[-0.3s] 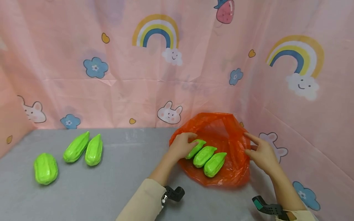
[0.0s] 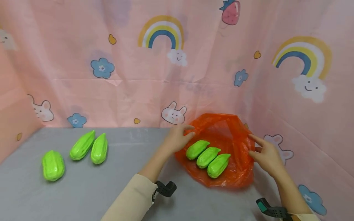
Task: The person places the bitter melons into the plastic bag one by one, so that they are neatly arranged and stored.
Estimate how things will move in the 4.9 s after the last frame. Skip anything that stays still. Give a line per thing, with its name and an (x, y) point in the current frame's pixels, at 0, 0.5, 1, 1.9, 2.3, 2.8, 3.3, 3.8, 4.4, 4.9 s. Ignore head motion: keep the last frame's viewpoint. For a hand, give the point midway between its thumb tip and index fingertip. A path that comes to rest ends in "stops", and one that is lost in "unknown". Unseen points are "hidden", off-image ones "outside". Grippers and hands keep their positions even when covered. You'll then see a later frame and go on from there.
green bitter melon: (100, 149) (100, 149) (100, 149) (100, 149) (100, 149) (102, 149) (107, 151) (108, 151) (114, 148) (123, 145)
left hand: (200, 130) (178, 124) (155, 122) (112, 130) (111, 136) (107, 139) (114, 140) (117, 142) (124, 139) (132, 137)

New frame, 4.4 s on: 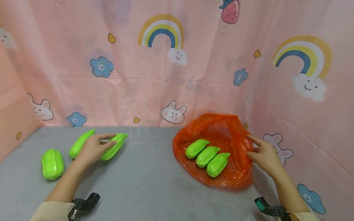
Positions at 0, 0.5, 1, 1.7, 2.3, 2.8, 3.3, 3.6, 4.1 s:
green bitter melon: (113, 147) (122, 144) (134, 143) (161, 138) (185, 136) (202, 140) (214, 145) (218, 148) (218, 154)
left hand: (123, 139) (131, 136) (143, 135) (169, 131) (194, 129) (210, 132) (222, 137) (225, 141) (226, 145)

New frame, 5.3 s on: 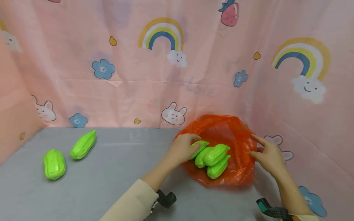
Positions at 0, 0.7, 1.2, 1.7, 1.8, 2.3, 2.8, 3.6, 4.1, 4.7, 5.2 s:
green bitter melon: (84, 145) (84, 145) (84, 145) (84, 145) (84, 145) (84, 145) (87, 144) (90, 145) (90, 144) (111, 137) (140, 133)
left hand: (206, 141) (158, 132) (134, 127) (110, 124) (107, 124) (98, 128) (98, 134) (102, 136) (102, 135) (122, 129) (150, 125)

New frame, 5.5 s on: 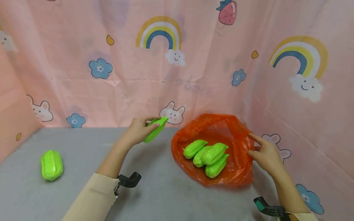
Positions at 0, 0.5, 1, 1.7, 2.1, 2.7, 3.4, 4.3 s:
green bitter melon: (155, 130) (170, 129) (188, 132) (197, 137) (199, 140) (202, 143) (202, 145) (199, 145)
left hand: (166, 121) (181, 121) (199, 124) (208, 128) (210, 132) (213, 135) (212, 138) (183, 129)

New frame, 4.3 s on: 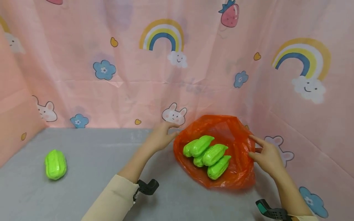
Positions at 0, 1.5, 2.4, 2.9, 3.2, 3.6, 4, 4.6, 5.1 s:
green bitter melon: (55, 165) (55, 165) (55, 165) (56, 160) (53, 159) (62, 158) (67, 160) (82, 154) (101, 146)
left hand: (185, 130) (90, 139) (68, 149) (69, 152) (68, 153) (70, 142) (77, 149) (97, 149) (116, 142)

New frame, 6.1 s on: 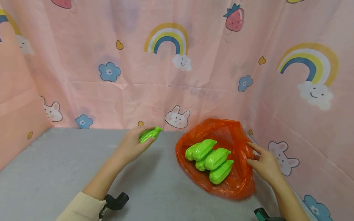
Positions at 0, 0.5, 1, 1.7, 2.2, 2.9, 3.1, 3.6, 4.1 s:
green bitter melon: (149, 136) (171, 132) (191, 131) (210, 137) (212, 141) (214, 146) stops
left hand: (160, 132) (182, 129) (202, 129) (220, 133) (223, 136) (226, 140) (226, 139) (221, 138) (194, 137)

